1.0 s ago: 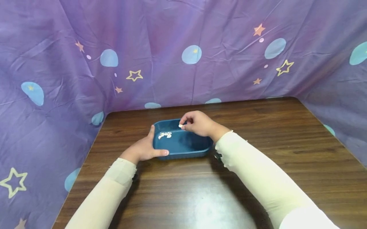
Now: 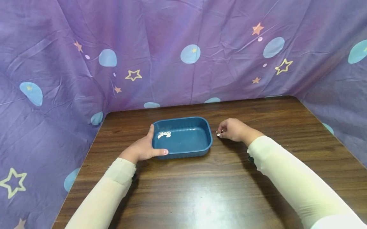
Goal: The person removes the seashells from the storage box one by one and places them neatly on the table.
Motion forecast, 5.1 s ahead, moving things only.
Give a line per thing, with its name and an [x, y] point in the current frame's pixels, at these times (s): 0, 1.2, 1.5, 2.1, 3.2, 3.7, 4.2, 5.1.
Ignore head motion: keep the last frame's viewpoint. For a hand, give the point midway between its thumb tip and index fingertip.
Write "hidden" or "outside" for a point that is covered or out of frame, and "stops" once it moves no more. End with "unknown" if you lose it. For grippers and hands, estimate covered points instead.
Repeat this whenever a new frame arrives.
small white seashell: [168, 136] [168, 136] [168, 136] [168, 136] [168, 136] [172, 139] [172, 141] [173, 143]
right hand: [224, 135] [207, 121] [191, 125] [175, 130] [174, 138] [177, 139] [179, 141] [179, 143]

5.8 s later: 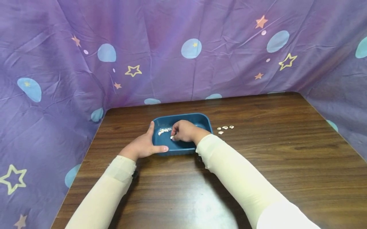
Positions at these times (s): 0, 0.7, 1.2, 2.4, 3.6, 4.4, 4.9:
small white seashell: [172, 137] [191, 119] [222, 124] [226, 132] stops
small white seashell: [170, 129] [170, 129] [170, 129] [170, 129] hidden [170, 132] [172, 136]
right hand: [179, 137] [198, 120] [227, 124] [213, 116] [174, 129] [176, 134] [179, 137]

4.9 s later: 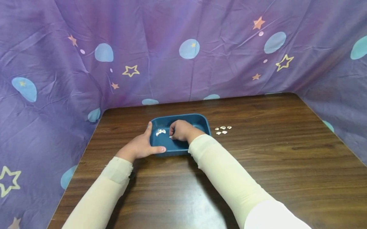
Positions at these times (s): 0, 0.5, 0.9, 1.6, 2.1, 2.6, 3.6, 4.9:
small white seashell: [170, 137] [171, 137] [171, 137] [168, 129] [186, 118] [220, 120] [230, 132] [231, 132]
right hand: [177, 137] [177, 137] [177, 137] [175, 129] [193, 118] [224, 120] [235, 132] [180, 127]

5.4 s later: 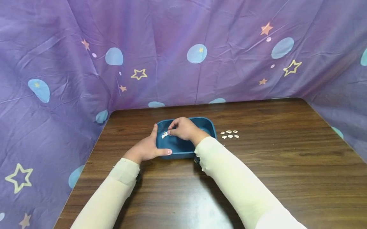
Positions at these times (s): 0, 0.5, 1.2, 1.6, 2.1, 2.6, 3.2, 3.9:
small white seashell: [169, 134] [169, 134] [170, 137] [173, 141] stops
right hand: [174, 131] [174, 133] [175, 138] [180, 141] stops

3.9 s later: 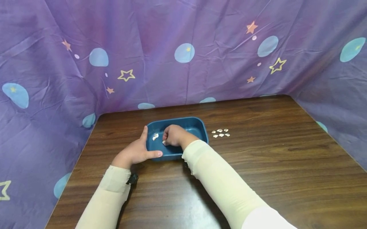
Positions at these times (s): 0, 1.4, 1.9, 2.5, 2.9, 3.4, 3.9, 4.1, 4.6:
small white seashell: [164, 142] [202, 121] [216, 136] [217, 141] stops
right hand: [170, 142] [207, 122] [223, 137] [221, 141] [207, 125] [175, 130] [162, 137] [161, 138] [161, 140]

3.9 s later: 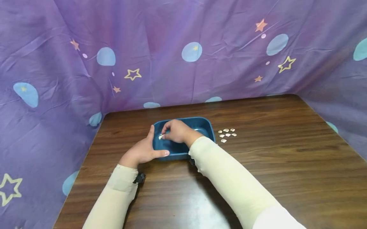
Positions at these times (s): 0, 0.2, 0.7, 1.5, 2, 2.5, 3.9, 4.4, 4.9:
small white seashell: [160, 137] [160, 137] [160, 138] [166, 143] [166, 143] [167, 143] [212, 121] [229, 137] [231, 140]
right hand: [169, 136] [167, 138] [167, 139] [172, 142] [172, 143] [173, 143] [216, 123] [233, 138] [235, 141]

